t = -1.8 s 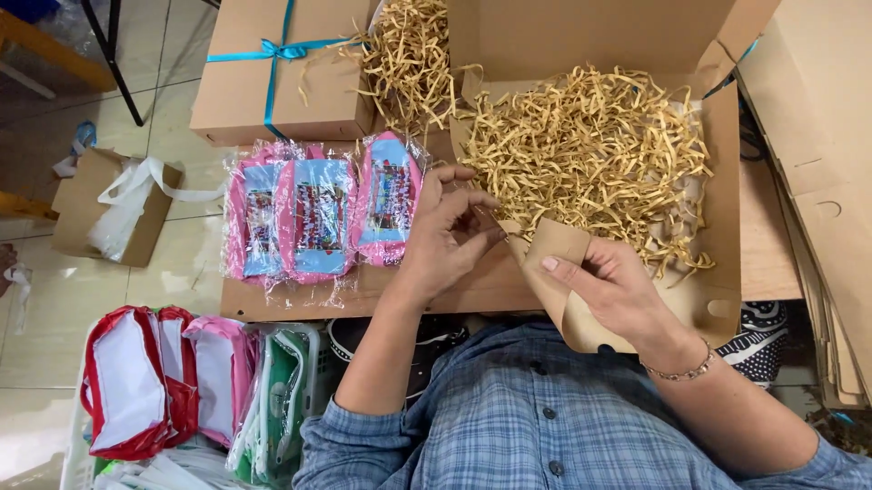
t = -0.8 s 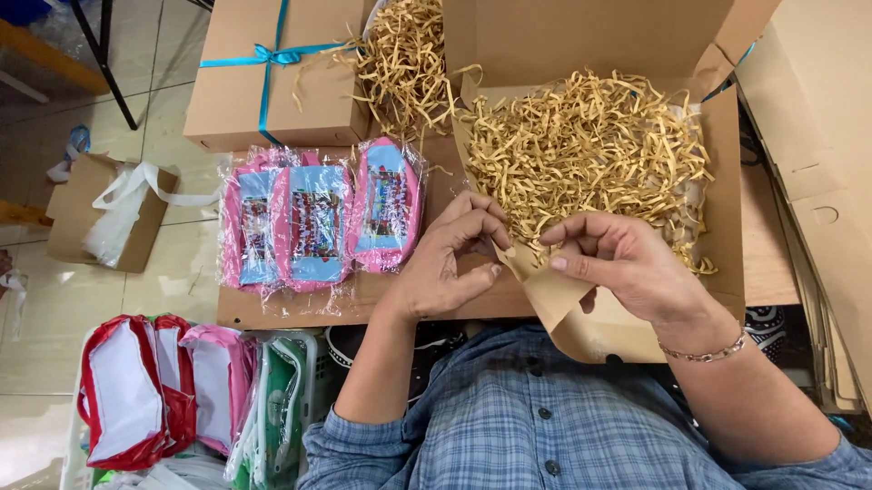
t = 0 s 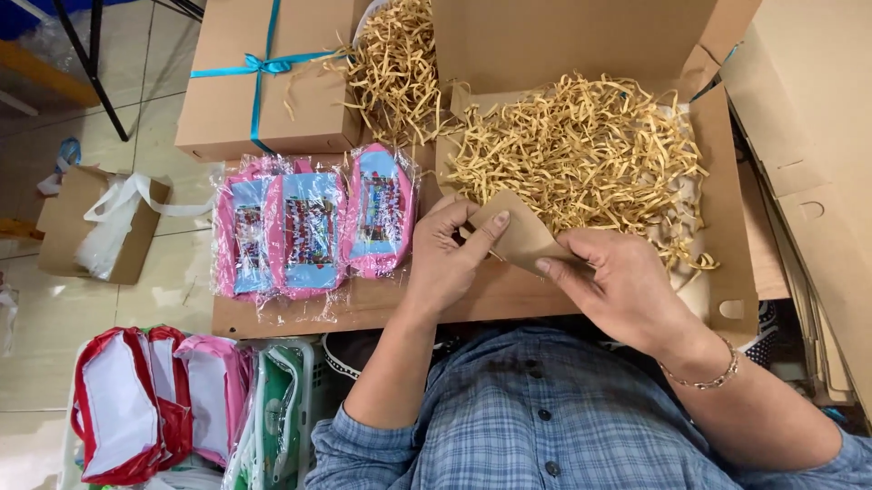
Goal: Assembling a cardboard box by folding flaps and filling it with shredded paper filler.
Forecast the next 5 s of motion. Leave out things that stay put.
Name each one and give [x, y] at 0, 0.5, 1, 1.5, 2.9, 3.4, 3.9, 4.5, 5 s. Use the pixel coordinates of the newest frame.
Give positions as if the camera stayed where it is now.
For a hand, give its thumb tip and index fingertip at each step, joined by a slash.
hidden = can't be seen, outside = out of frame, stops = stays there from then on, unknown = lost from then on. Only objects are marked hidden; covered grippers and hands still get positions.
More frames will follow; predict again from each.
left hand: [507, 221]/[496, 229] [512, 230]/[496, 214] [494, 226]/[469, 214] [498, 228]/[510, 222] [508, 255]/[483, 235] [511, 262]/[502, 230] [504, 257]/[506, 249] [508, 252]/[499, 239] [515, 260]/[509, 233]
right hand: [545, 268]/[551, 271] [543, 215]/[565, 239] [525, 230]/[541, 229] [536, 233]/[536, 237] [522, 242]/[528, 269] [521, 256]/[520, 268] [521, 260]/[521, 267] [530, 261]/[531, 275] [521, 263]/[521, 270]

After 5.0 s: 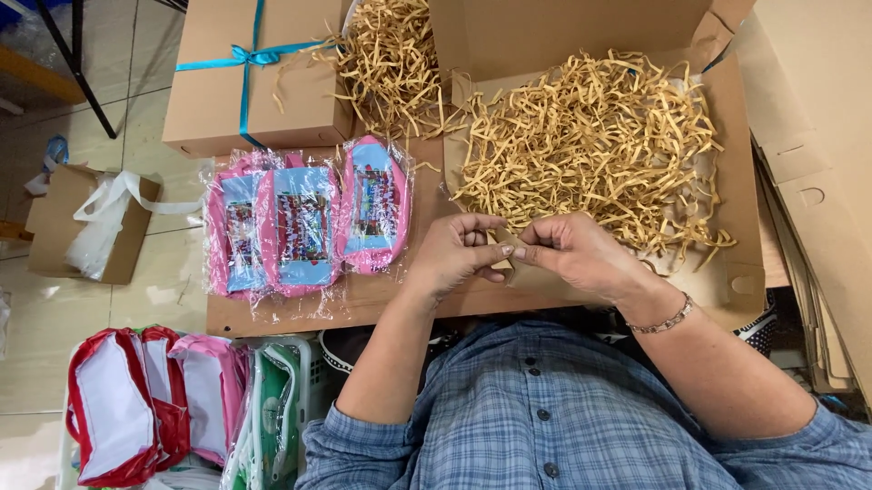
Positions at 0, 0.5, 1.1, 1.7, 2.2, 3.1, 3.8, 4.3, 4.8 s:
open cardboard box with shredded paper filler: [586, 140] [583, 141] [587, 137] [585, 134] [597, 135] [635, 136] [647, 132] [640, 129] [625, 132]
left hand: [509, 253]/[503, 226] [508, 231]/[508, 211] [485, 233]/[498, 219] [494, 237]/[500, 238] [532, 240]/[539, 242] [607, 241]/[614, 218] [613, 216]/[615, 210] [582, 224]/[592, 219] [575, 228]/[584, 222]
right hand: [515, 256]/[515, 263] [530, 242]/[525, 253] [553, 223]/[553, 230] [550, 217]/[547, 218] [587, 218]/[587, 213] [590, 258]/[589, 266] [600, 257]/[594, 262] [583, 240]/[586, 248] [563, 244]/[569, 254]

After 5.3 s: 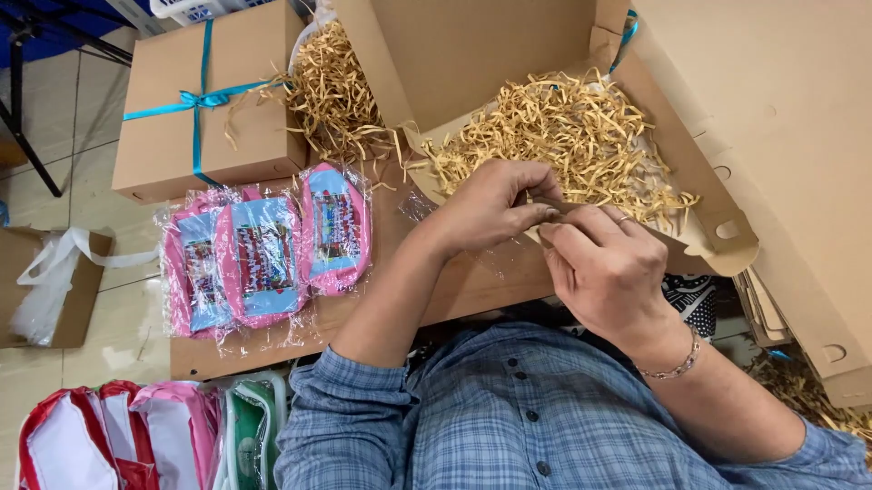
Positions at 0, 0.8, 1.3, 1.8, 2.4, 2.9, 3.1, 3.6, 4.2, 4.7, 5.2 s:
left hand: [548, 215]/[557, 209] [501, 197]/[515, 194] [433, 180]/[415, 192] [426, 190]/[422, 170] [428, 171]/[400, 148] [445, 197]/[440, 185] [457, 191]/[454, 185] [413, 193]/[444, 201] [485, 175]/[472, 204] [500, 200]/[508, 196] [533, 240]/[542, 237]
right hand: [553, 226]/[544, 240] [544, 239]/[552, 242] [531, 270]/[535, 278] [516, 279]/[521, 282] [527, 275]/[528, 274] [522, 272]/[523, 273] [511, 274]/[515, 275] [518, 269]/[522, 267] [505, 282]/[510, 284] [526, 260]/[533, 261] [537, 242]/[547, 254]

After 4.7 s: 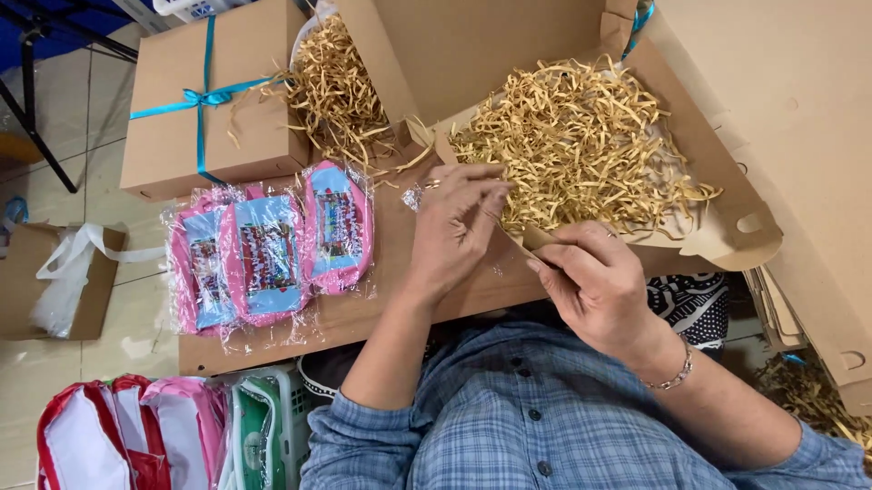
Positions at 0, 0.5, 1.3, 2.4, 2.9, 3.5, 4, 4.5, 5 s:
left hand: [501, 196]/[509, 190] [534, 235]/[544, 233] [549, 238]/[546, 235] [544, 246]/[550, 238] [536, 252]/[544, 245] [531, 255]/[535, 249] [531, 250]/[535, 242] [524, 249]/[532, 243] [521, 258]/[537, 251]
right hand: [528, 256]/[535, 257] [538, 237]/[549, 250] [556, 228]/[553, 244] [556, 240]/[551, 247] [541, 251]/[543, 256] [541, 256]/[542, 260] [546, 247]/[552, 254] [544, 245]/[545, 238] [547, 260]/[548, 257]

